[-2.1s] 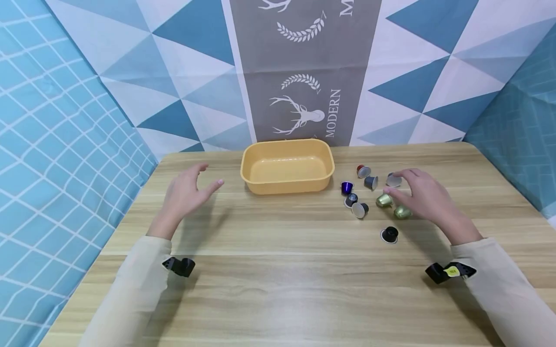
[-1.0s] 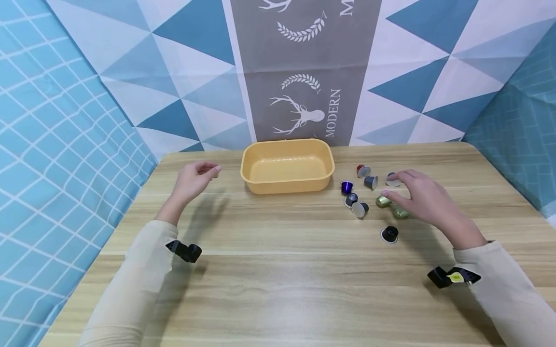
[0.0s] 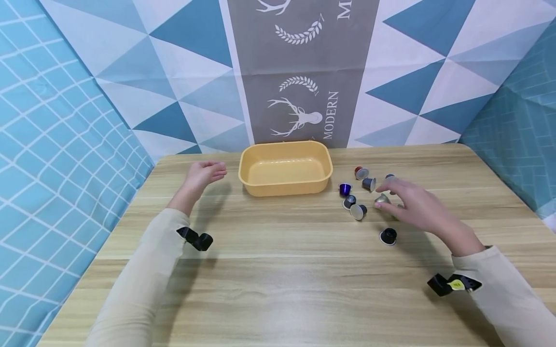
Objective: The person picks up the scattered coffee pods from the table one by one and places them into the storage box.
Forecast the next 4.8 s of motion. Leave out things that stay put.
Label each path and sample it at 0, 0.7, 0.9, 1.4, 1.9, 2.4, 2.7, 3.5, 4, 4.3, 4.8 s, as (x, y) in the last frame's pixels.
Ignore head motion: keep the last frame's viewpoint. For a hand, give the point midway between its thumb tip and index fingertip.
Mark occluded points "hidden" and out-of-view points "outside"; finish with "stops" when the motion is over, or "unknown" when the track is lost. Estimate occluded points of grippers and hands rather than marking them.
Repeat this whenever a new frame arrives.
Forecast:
yellow plastic storage box: (286, 169) (286, 169) (286, 169) (286, 169) (286, 169) (286, 170) (287, 170) (281, 175) (282, 180) stops
left hand: (216, 163) (229, 165) (232, 163) (232, 162) (236, 162) (237, 166) (236, 167) (231, 172) (232, 176) stops
right hand: (374, 199) (371, 208) (371, 210) (369, 217) (370, 221) (370, 223) (370, 224) (369, 229) (371, 230) (372, 232) (374, 234)

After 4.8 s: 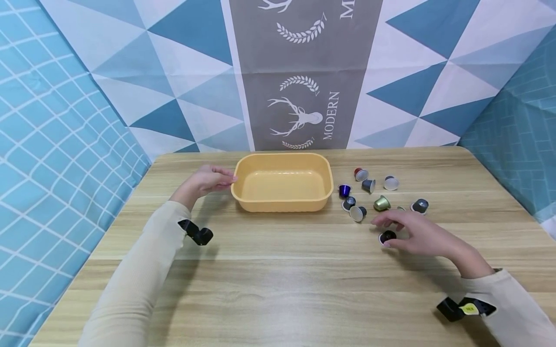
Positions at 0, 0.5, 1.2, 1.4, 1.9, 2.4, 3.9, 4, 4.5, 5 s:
yellow plastic storage box: (282, 182) (283, 187) (283, 192) (283, 194) (283, 198) (284, 204) (286, 214) stops
left hand: (230, 178) (230, 182) (230, 187) (228, 190) (228, 193) (228, 198) (228, 208) stops

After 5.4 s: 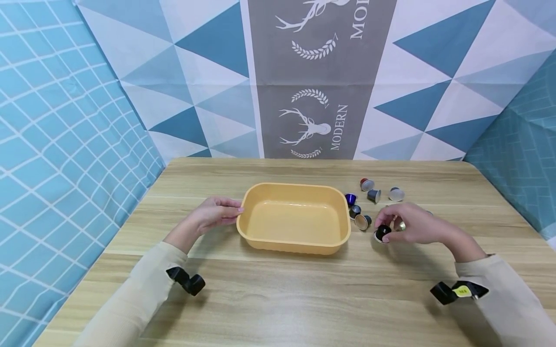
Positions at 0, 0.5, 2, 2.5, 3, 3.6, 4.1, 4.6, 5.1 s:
black coffee pod: (382, 233) (379, 227) (362, 210) (352, 208) (338, 207) (321, 204) (311, 205) (306, 207) (303, 213)
right hand: (377, 238) (373, 231) (356, 213) (346, 210) (332, 209) (313, 205) (302, 206) (298, 208) (296, 214)

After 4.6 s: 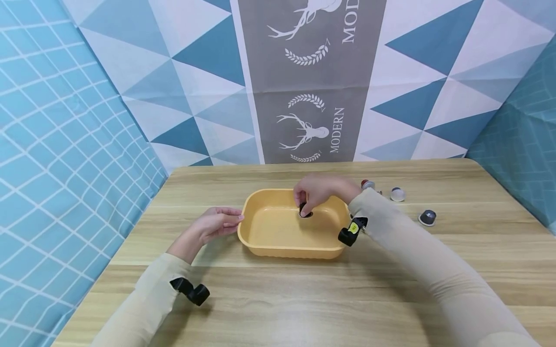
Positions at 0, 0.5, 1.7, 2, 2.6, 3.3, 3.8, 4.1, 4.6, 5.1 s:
black coffee pod: (305, 210) (302, 217) (299, 220) stops
right hand: (297, 212) (295, 218) (293, 223) (292, 223) (297, 215) (300, 212) (315, 213) (329, 211) (350, 210) (355, 222)

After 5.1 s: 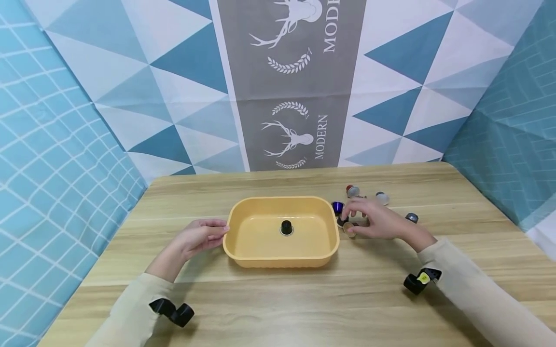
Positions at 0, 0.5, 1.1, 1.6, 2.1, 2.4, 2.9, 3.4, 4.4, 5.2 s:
dark gray coffee pod: (351, 230) (353, 230) (354, 230) (354, 225) (353, 220) (350, 218) (346, 218) (345, 215) (329, 210) (307, 207)
right hand: (342, 227) (347, 232) (346, 236) (346, 229) (346, 224) (344, 223) (339, 223) (337, 221) (321, 216) (301, 214)

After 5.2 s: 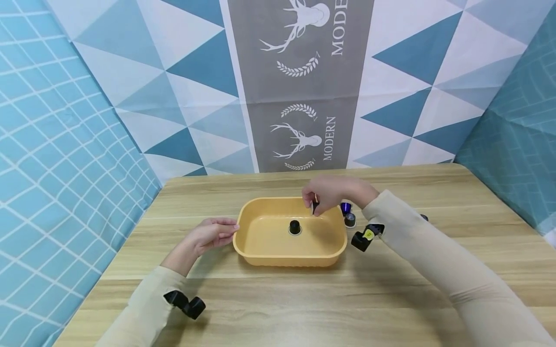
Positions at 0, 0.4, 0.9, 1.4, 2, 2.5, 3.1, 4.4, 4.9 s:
dark gray coffee pod: (314, 206) (304, 208) (298, 218) (303, 222) (300, 225) (298, 224) (302, 221) stops
right hand: (309, 213) (301, 214) (296, 220) (301, 222) (296, 227) (294, 227) (309, 222) (333, 207) (342, 212)

